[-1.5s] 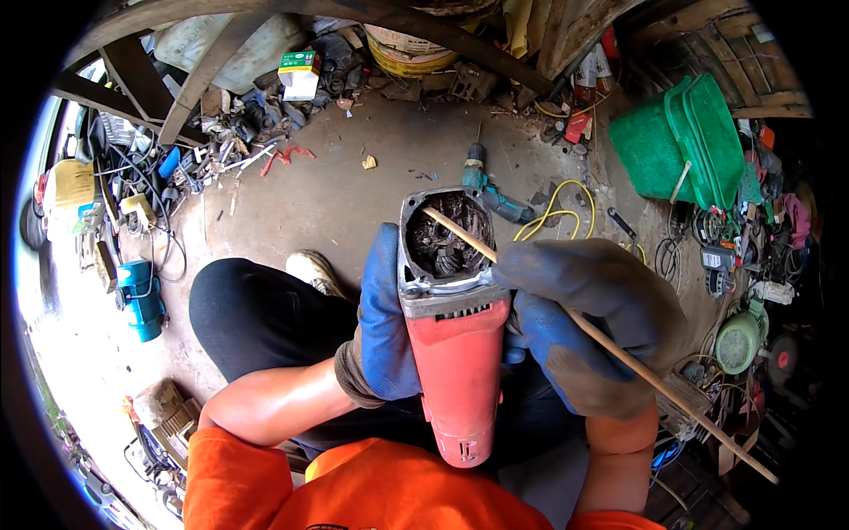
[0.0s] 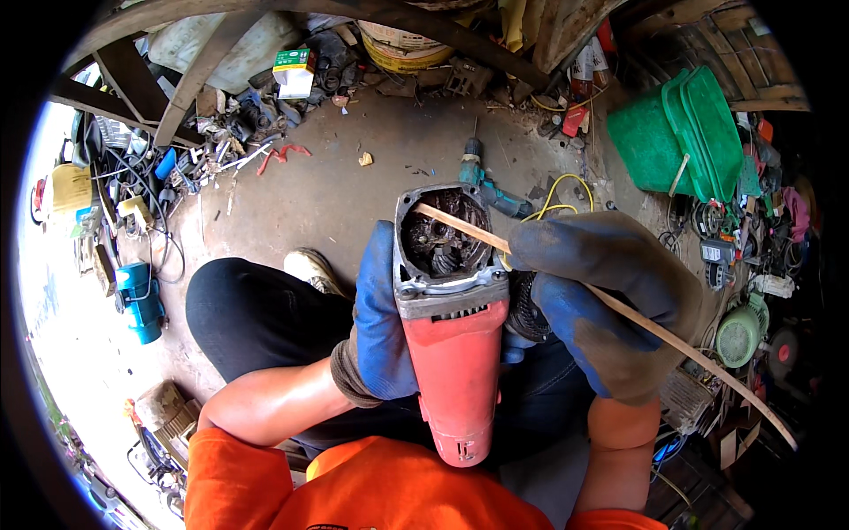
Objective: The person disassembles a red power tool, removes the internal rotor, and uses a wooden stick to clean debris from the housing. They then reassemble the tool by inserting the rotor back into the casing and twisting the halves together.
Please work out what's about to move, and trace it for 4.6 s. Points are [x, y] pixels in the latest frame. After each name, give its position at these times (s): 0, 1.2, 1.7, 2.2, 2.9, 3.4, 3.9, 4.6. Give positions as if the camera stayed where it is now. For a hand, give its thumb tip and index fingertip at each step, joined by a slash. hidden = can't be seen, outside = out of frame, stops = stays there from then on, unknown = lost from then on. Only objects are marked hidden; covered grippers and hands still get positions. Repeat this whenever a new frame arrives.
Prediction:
red angle grinder body: [451, 329] [451, 326] [448, 327] [442, 329] [403, 321] [374, 284] [404, 292] [415, 282]
thin wooden stick: [613, 302] [668, 297] [651, 303] [682, 243] [548, 112] [552, 98] [557, 76] [557, 76]
metal gear and spindle assembly: [527, 307] [526, 298] [524, 299] [518, 297] [464, 283] [444, 235] [491, 235] [529, 219]
left hand: [368, 240]/[460, 216] [357, 229]/[467, 217] [380, 236]/[451, 234] [356, 236]/[465, 240] [311, 257]/[402, 245] [289, 221]/[378, 202] [304, 208]/[400, 209] [314, 207]/[429, 213]
right hand: [555, 284]/[537, 244] [617, 293]/[610, 255] [607, 316]/[611, 288] [628, 225]/[609, 190] [509, 7]/outside [497, 59]/[495, 32] [480, 265]/[461, 216] [546, 251]/[500, 225]

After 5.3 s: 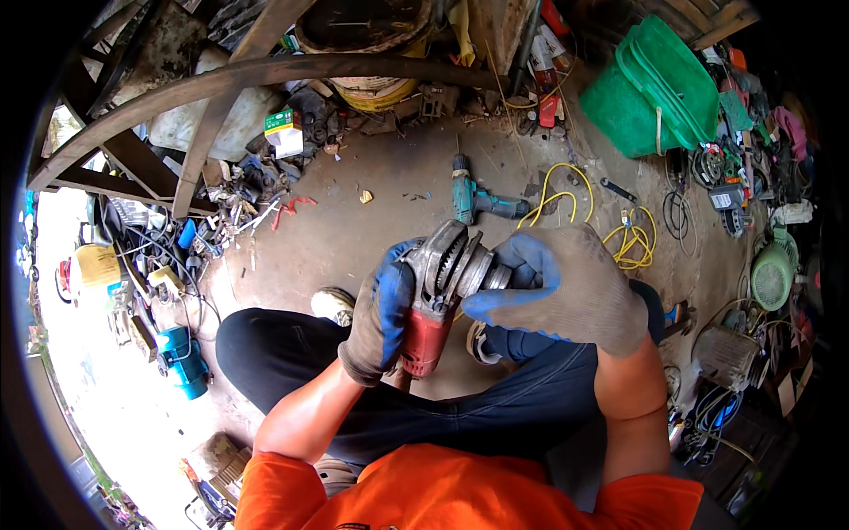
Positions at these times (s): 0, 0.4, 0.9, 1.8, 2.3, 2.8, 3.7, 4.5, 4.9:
red angle grinder body: [428, 307] [431, 313] [427, 308] [410, 299] [425, 294] [435, 297] [457, 292] [460, 279] [466, 291]
metal gear and spindle assembly: [478, 270] [481, 271] [467, 247] [455, 292] [455, 282] [463, 284] [489, 277] [485, 264] [504, 278]
left hand: [394, 269]/[434, 239] [413, 270]/[442, 248] [406, 256]/[434, 226] [449, 330]/[434, 255] [461, 320]/[435, 258] [466, 328]/[439, 256] [483, 333]/[459, 252] [476, 316]/[444, 243] [487, 307]/[454, 241]
right hand: [494, 312]/[501, 274] [498, 303]/[507, 269] [465, 280]/[476, 247] [473, 324]/[453, 256] [458, 235]/[472, 291] [469, 265]/[477, 288] [485, 282]/[494, 250] [476, 239]/[465, 226] [480, 226]/[468, 223]

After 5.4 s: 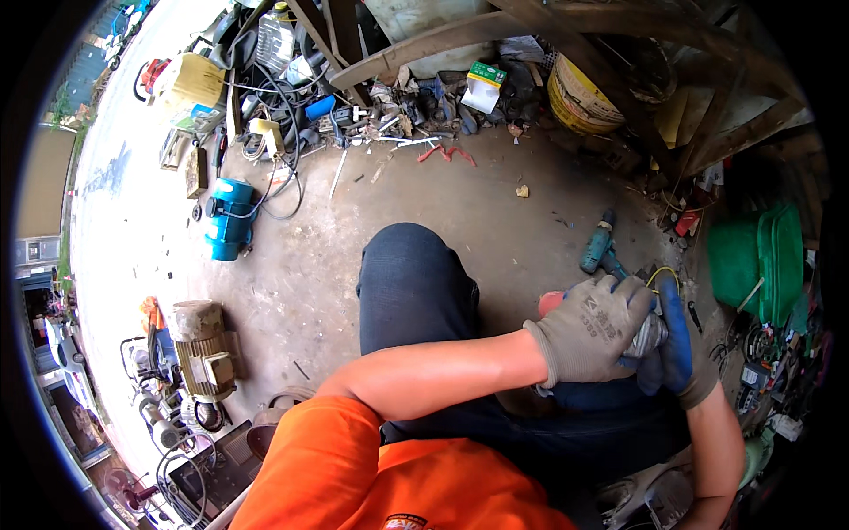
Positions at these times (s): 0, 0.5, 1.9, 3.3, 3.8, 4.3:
red angle grinder body: [610, 325] [606, 319] [645, 325] [611, 307] [624, 307] [641, 329]
metal gear and spindle assembly: [653, 335] [655, 334] [666, 323] [636, 313] [661, 309] [682, 303]
left hand: [629, 354]/[642, 289] [629, 357]/[644, 292] [641, 361]/[652, 285] [620, 370]/[632, 276] [636, 369]/[643, 261] [644, 302]/[635, 235]
right hand: [645, 317]/[640, 288] [665, 298]/[646, 297] [687, 292]/[661, 287] [649, 315]/[644, 288] [683, 314]/[676, 301] [706, 310]/[687, 280]

